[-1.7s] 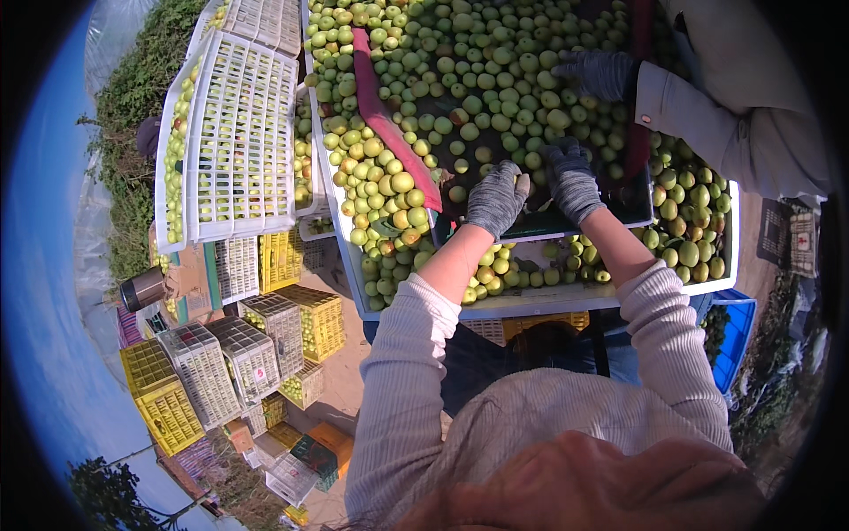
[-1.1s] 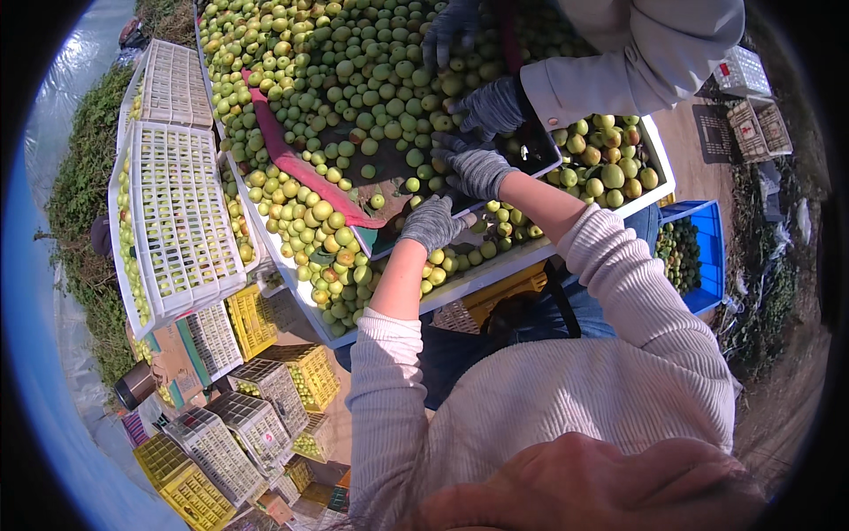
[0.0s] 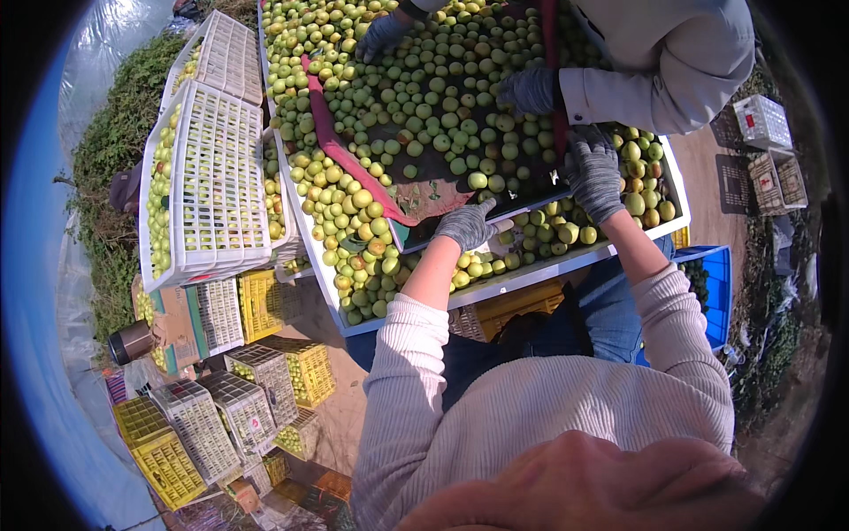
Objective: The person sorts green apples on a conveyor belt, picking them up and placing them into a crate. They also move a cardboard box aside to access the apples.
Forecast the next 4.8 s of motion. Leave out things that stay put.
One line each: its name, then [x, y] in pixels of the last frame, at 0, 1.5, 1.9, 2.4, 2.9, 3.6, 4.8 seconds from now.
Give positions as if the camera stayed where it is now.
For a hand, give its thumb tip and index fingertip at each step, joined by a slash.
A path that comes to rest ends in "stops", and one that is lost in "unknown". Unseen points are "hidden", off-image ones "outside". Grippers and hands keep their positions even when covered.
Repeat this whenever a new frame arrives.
left hand: [510, 227]/[487, 205] [507, 231]/[495, 213] [504, 229]/[497, 207] [510, 225]/[491, 201] [488, 228]/[478, 211] [500, 239]/[489, 214] [499, 250]/[492, 222]
right hand: [566, 159]/[567, 129] [447, 142]/[443, 137] [435, 152]/[434, 147] [699, 263]/[703, 256] [504, 157]/[501, 124] [452, 113]/[451, 97] [364, 153]/[347, 133]

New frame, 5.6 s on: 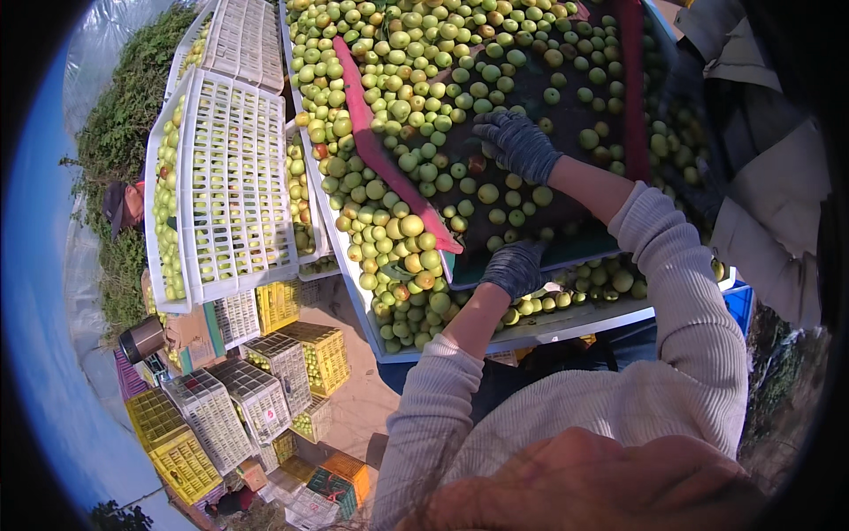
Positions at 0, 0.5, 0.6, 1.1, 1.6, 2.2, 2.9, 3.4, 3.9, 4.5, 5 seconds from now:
right hand: [485, 146]/[476, 130] [424, 142]/[419, 126] [427, 149]/[418, 131] [441, 156]/[438, 148] [719, 294]/[720, 284] [590, 126]/[589, 121] [596, 100]/[584, 84] [579, 147]/[587, 144] [683, 295]/[682, 275] [528, 94]/[529, 69] [576, 100]/[579, 83]

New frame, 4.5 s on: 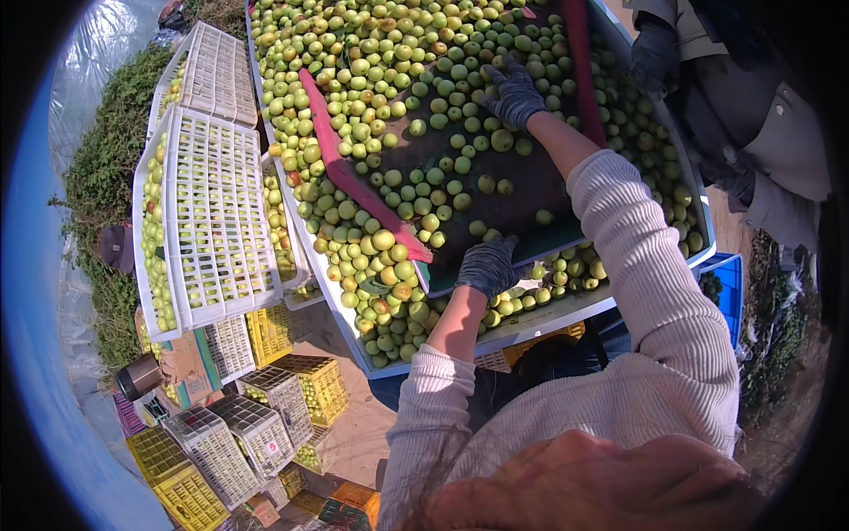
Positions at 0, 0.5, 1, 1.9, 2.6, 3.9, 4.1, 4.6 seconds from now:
right hand: [484, 102]/[483, 78] [532, 101]/[533, 85] [478, 159]/[471, 126] [462, 97]/[460, 70] [587, 209]/[577, 204] [566, 189]/[556, 177] [671, 273]/[670, 266] [525, 135]/[526, 100]

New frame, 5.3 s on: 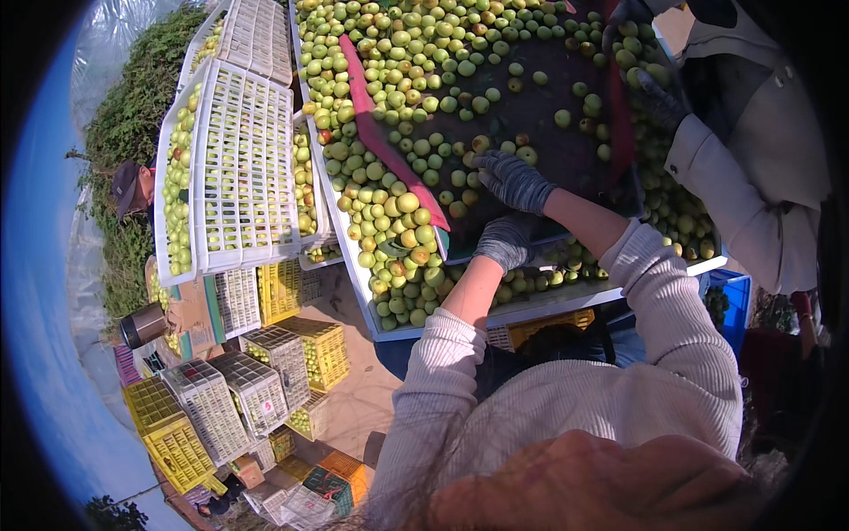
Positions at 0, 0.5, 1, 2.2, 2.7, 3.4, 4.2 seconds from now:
grey knit work glove: hidden [578, 271] [578, 287] [609, 331] [567, 286] [569, 275] [569, 275]
left hand: [543, 246]/[539, 220] [528, 212]/[530, 212] [519, 225]/[530, 230] [528, 230]/[533, 248] [527, 225]/[518, 242] [517, 271]/[508, 263] [518, 291]/[513, 282]
right hand: [482, 178]/[476, 162] [555, 232]/[537, 229] [544, 261]/[528, 257] [616, 301]/[578, 293] [646, 387]/[647, 385] [634, 410]/[636, 402] [633, 418]/[632, 411]

